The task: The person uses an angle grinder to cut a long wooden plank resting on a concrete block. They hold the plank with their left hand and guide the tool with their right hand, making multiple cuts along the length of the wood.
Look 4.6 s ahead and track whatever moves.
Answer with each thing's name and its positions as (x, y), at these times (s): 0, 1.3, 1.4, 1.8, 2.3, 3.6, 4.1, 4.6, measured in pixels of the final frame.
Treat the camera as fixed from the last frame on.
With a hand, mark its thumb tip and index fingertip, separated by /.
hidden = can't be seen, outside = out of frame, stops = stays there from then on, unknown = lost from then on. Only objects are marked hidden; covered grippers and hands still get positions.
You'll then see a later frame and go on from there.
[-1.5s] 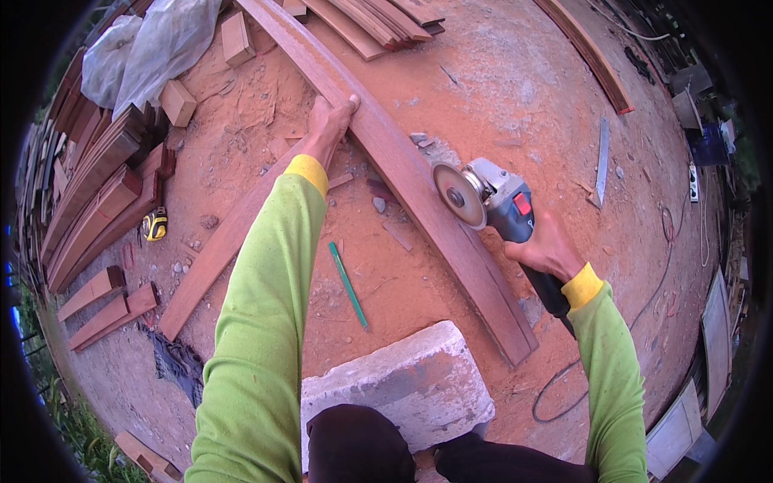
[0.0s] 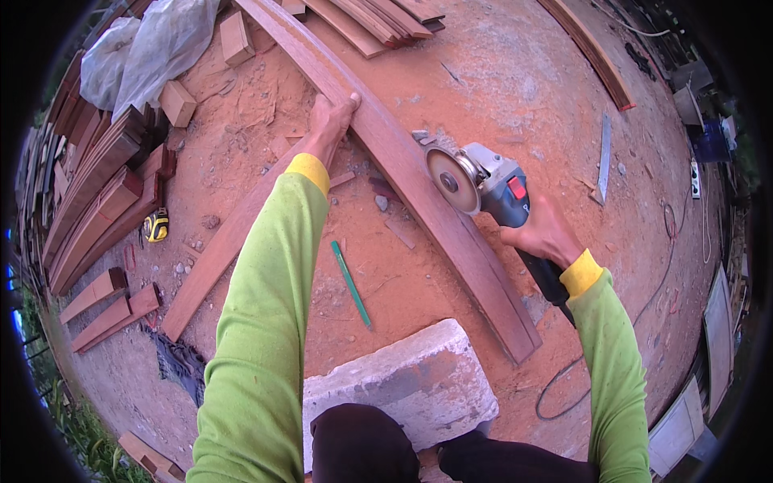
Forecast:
angle grinder: (499, 193) (502, 194) (502, 197) (519, 199) (626, 289) (723, 281) hidden hidden
long reddish wooden plank: (368, 122) (369, 122) (369, 123) (363, 119) (335, 124) (358, 136) stops
left hand: (356, 95)/(343, 91) (356, 93)/(344, 92) (358, 94)/(345, 94) (355, 91)/(345, 93) (351, 106)/(333, 116) (362, 427)/(340, 405) outside (173, 482)/(190, 475)
right hand: (508, 230)/(517, 197) (507, 230)/(515, 196) (508, 232)/(516, 198) (523, 239)/(530, 203) (613, 319)/(632, 291) (709, 317)/(720, 284) unknown

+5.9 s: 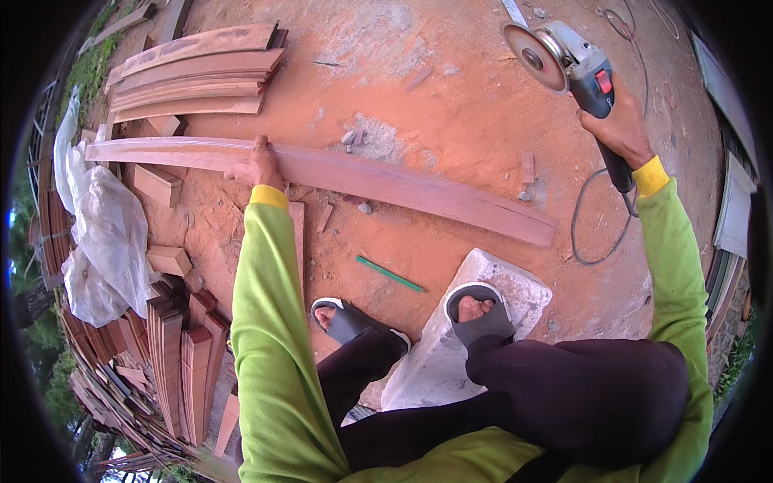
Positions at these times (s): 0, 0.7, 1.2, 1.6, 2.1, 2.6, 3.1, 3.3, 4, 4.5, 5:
angle grinder: (586, 75) (555, 90) (555, 93) (546, 121) (506, 155) (499, 162) (497, 168) (492, 166) (503, 169) (507, 171) (500, 166)
long reddish wooden plank: (302, 165) (299, 186) (305, 184) (299, 166) (308, 158) (318, 146) (323, 144) stops
left hand: (265, 131)/(254, 157) (263, 145)/(270, 151) (281, 144)/(280, 149) (256, 164)/(258, 170) (259, 166)/(265, 172) (262, 162)/(273, 168) stops
right hand: (581, 108)/(597, 75) (557, 121)/(569, 87) (564, 127)/(574, 95) (549, 149)/(554, 109) (520, 182)/(518, 142) (517, 190)/(514, 148) (517, 197)/(513, 152) (511, 195)/(510, 154) (520, 197)/(519, 160) (524, 198)/(524, 163) (517, 195)/(513, 156)

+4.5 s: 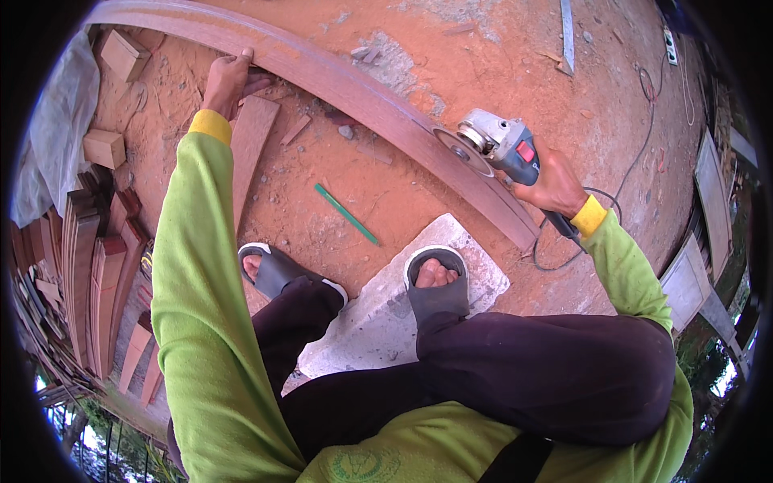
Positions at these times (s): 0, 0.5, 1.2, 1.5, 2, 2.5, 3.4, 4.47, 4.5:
angle grinder: (511, 150) (507, 142) (506, 140) (505, 140) (503, 137) (497, 132) (490, 124) (481, 113) (481, 112)
right hand: (519, 182)/(530, 150) (515, 175)/(522, 139) (515, 173)/(524, 137) (515, 174)/(521, 132) (513, 169)/(519, 130) (505, 163)/(513, 122) (500, 157)/(507, 115) (488, 145)/(500, 108) (488, 145)/(500, 109)

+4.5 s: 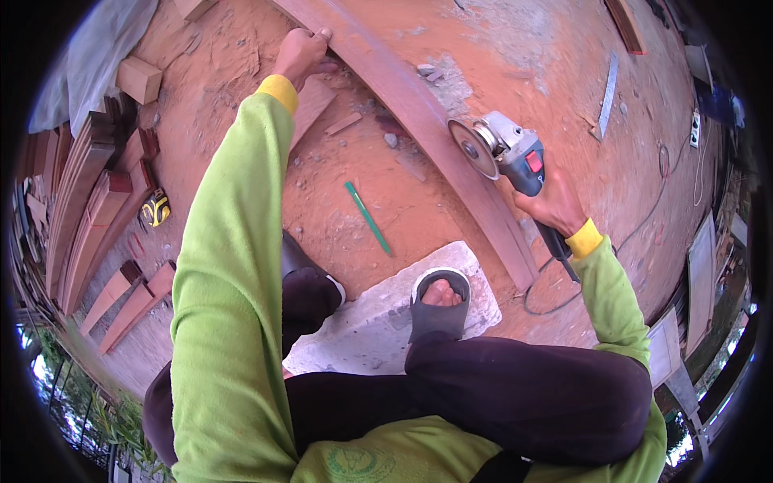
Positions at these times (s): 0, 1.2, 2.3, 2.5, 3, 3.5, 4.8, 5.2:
angle grinder: (519, 157) (515, 149) (511, 142) (509, 140) (508, 138) (506, 134) (501, 123) (499, 121)
right hand: (518, 188)/(536, 159) (516, 183)/(533, 152) (511, 175)/(530, 147) (510, 174)/(529, 146) (509, 172)/(527, 135) (506, 167)/(526, 133) (504, 160)/(520, 130) (502, 156)/(517, 126)

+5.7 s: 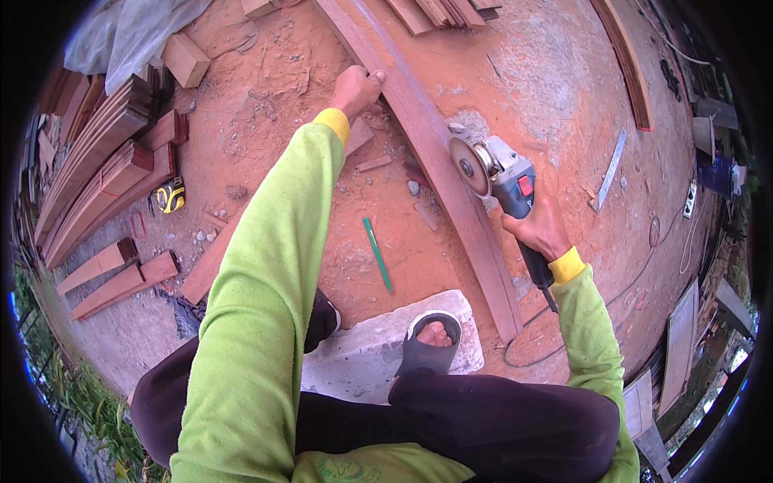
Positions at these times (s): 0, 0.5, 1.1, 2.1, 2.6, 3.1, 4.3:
angle grinder: (512, 182) (511, 178) (509, 174) (507, 165) (505, 161) (504, 157) (503, 149)
right hand: (510, 215)/(526, 189) (507, 212)/(526, 183) (506, 208)/(526, 177) (506, 199)/(524, 172) (503, 193)/(519, 167) (502, 192)/(519, 161) (500, 182)/(517, 157)

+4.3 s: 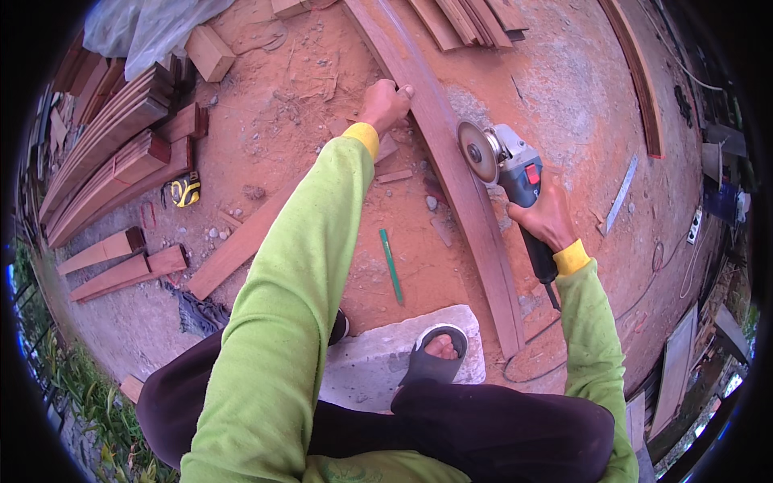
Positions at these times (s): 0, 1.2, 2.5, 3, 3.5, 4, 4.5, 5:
angle grinder: (518, 170) (512, 158) (506, 146) (507, 143) (505, 140) (504, 133) (501, 129) (501, 126)
right hand: (514, 203)/(531, 179) (509, 192)/(527, 168) (506, 181)/(524, 155) (505, 178)/(522, 155) (503, 175)/(524, 152) (502, 170)/(522, 149) (501, 165)/(521, 145) (499, 162)/(519, 140)

